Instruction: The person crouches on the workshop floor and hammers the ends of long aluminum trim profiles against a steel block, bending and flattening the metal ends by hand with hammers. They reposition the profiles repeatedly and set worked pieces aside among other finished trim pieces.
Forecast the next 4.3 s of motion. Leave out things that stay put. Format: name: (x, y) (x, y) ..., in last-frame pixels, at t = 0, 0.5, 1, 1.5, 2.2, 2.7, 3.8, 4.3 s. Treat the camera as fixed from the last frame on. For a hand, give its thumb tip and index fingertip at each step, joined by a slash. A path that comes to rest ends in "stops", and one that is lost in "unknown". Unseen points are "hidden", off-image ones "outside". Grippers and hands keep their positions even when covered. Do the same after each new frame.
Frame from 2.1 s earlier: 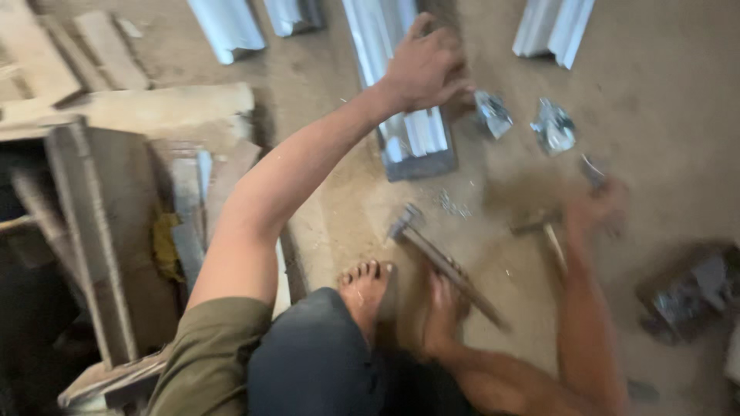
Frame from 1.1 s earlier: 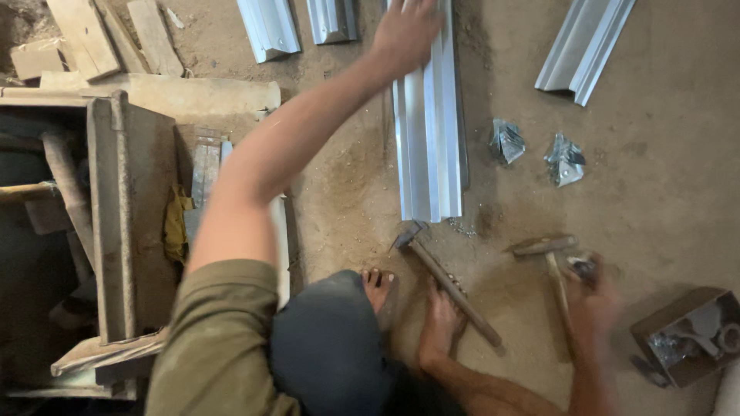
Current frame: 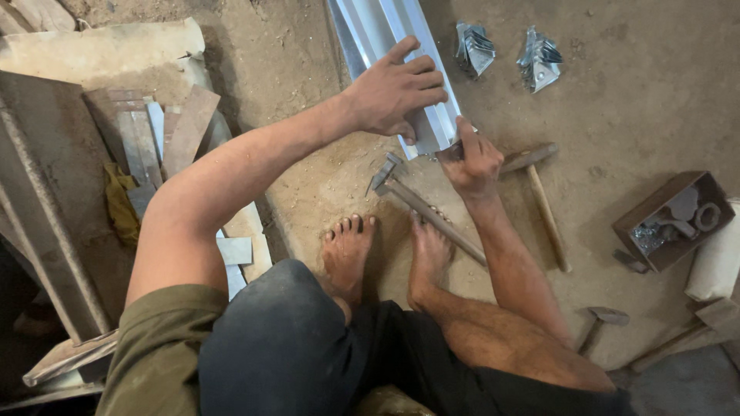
long aluminum trim profile: (393, 52) (391, 57) (381, 68) (371, 45) (366, 18) (369, 37) (385, 63) (365, 48)
small metal corner bracket: (451, 150) (441, 157) (436, 159) (443, 145) (449, 153) (440, 145) (440, 158) (430, 145)
left hand: (405, 139)/(439, 97) (411, 138)/(422, 111) (397, 152)/(422, 113) (396, 143)/(425, 107) (408, 137)/(417, 105) (390, 135)/(426, 93) (401, 118)/(409, 107) (408, 159)/(416, 100)
right hand: (439, 140)/(461, 117) (414, 169)/(453, 127) (418, 166)/(451, 126) (431, 161)/(446, 129) (432, 159)/(444, 138) (422, 152)/(438, 127) (420, 161)/(433, 136) (406, 151)/(425, 119)

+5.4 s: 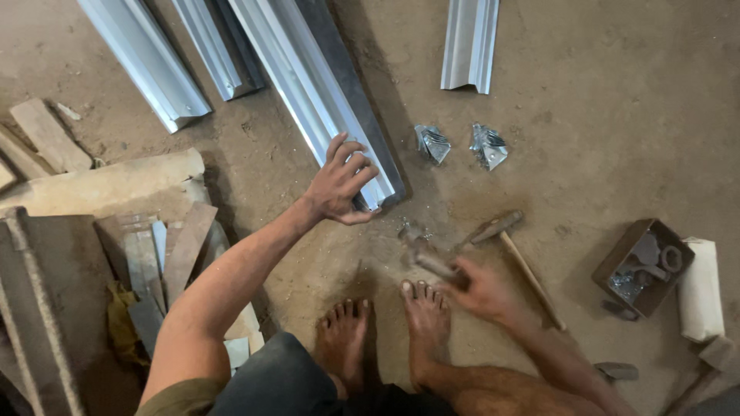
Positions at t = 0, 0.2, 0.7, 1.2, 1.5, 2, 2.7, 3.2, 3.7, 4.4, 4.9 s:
long aluminum trim profile: (303, 95) (318, 121) (340, 151) (350, 170) (354, 174) (353, 173) (353, 192) (357, 201) (357, 206) (339, 209) (342, 204)
square-headed hammer with dark wooden handle: (439, 265) (482, 236) (421, 227) (439, 259) (437, 263) (430, 239) (395, 291) stops
small metal corner bracket: hidden hidden hidden hidden hidden hidden hidden (378, 241) (374, 234) (353, 234) (355, 225)
left hand: (374, 210)/(373, 173) (376, 211)/(375, 174) (378, 212)/(368, 182) (372, 227)/(372, 192) (377, 227)/(373, 195) (381, 217)/(371, 191) (385, 246)/(377, 226) (391, 253)/(359, 197) (386, 240)/(361, 193) (365, 242)/(342, 189) (364, 236)/(340, 182)
right hand: (441, 289)/(448, 274) (476, 247)/(485, 230) (434, 221)/(445, 218) (439, 235)/(455, 235) (444, 236)/(454, 234) (450, 229)/(450, 219) (408, 285)/(411, 258) (381, 234)/(381, 231) (440, 244)/(436, 237) (399, 234)/(397, 227) (374, 214)/(374, 207)

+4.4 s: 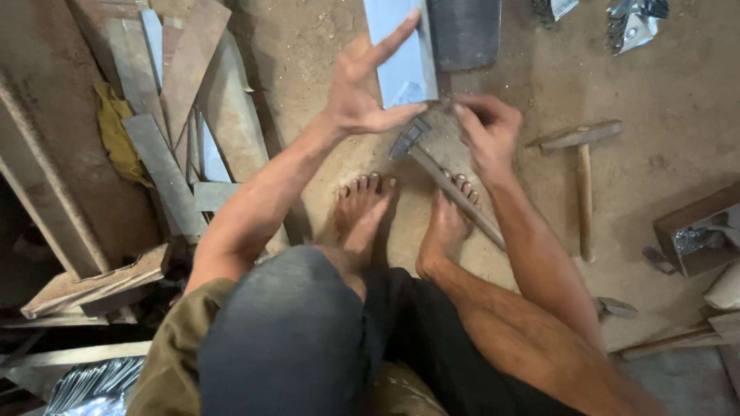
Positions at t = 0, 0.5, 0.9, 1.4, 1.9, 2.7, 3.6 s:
long aluminum trim profile: (400, 51) (408, 43) (419, 39) (424, 41) (426, 38) (425, 35) (431, 21)
cross-peen hammer with light wooden handle: (584, 185) (584, 185) (583, 180) (563, 175) (511, 148) (497, 137) hidden
small metal corner bracket: (408, 94) (416, 80) (428, 77) (432, 76) (433, 74) (429, 76) (438, 67)
left hand: (419, 108)/(413, 19) (422, 99)/(416, 4) (430, 95)/(427, 4) (439, 89)/(433, 1) (442, 90)/(435, 2) (437, 88)/(437, 0) (442, 80)/outside
right hand: (459, 109)/(459, 100) (439, 72)/(442, 61) (554, 159)/(583, 146) (546, 217)/(557, 210) (509, 169)/(522, 166) (504, 173)/(521, 175) (568, 184)/(577, 167)

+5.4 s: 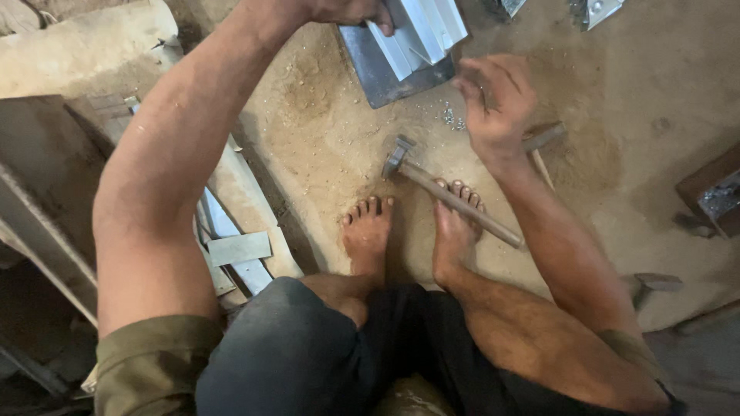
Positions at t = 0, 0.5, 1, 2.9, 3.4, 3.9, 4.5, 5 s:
long aluminum trim profile: hidden (429, 18) (461, 50) (443, 57) (443, 49) (445, 48) (447, 47) (453, 27)
cross-peen hammer with light wooden handle: (540, 164) (540, 164) (540, 164) (513, 150) (518, 145) (512, 140) (516, 164) (503, 122)
right hand: (451, 74)/(462, 52) (450, 5)/(468, 5) (469, 61)/(460, 60) (519, 197)/(533, 191) (519, 198)/(532, 185) (517, 190)/(528, 181) (514, 196)/(525, 191) (524, 170)/(531, 169)

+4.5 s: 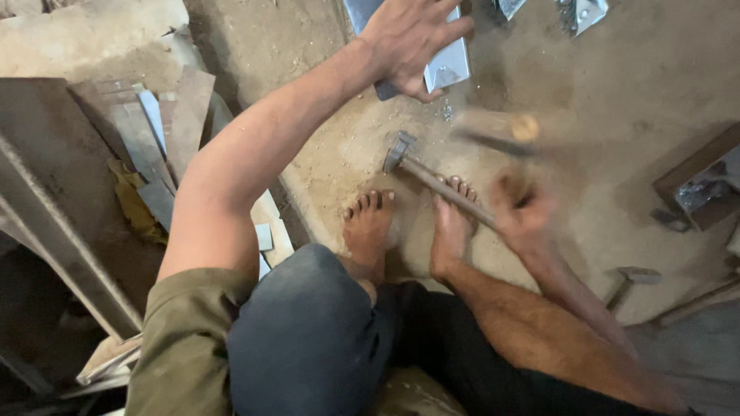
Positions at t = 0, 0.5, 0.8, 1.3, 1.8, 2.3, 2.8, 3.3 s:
long aluminum trim profile: (444, 51) (449, 33) (452, 30) outside outside outside outside outside
square-headed hammer with dark wooden handle: (445, 191) (445, 191) (445, 191) (445, 191) (417, 171) (435, 170) (453, 171) (448, 159)
cross-peen hammer with light wooden handle: (515, 156) (500, 119) (601, 170) (578, 159) stops
left hand: (436, 94)/(464, 19) (434, 88)/(465, 12) (433, 91)/(460, 17) (425, 88)/(464, 11) (432, 68)/(472, 3) (377, 8)/outside unknown
right hand: (511, 189)/(520, 184) (519, 165)/(524, 165) (733, 279)/(666, 250) (651, 139)/(668, 134) (408, 172)/(411, 150) (428, 166)/(434, 149) (435, 156)/(447, 130) (436, 153)/(442, 131)

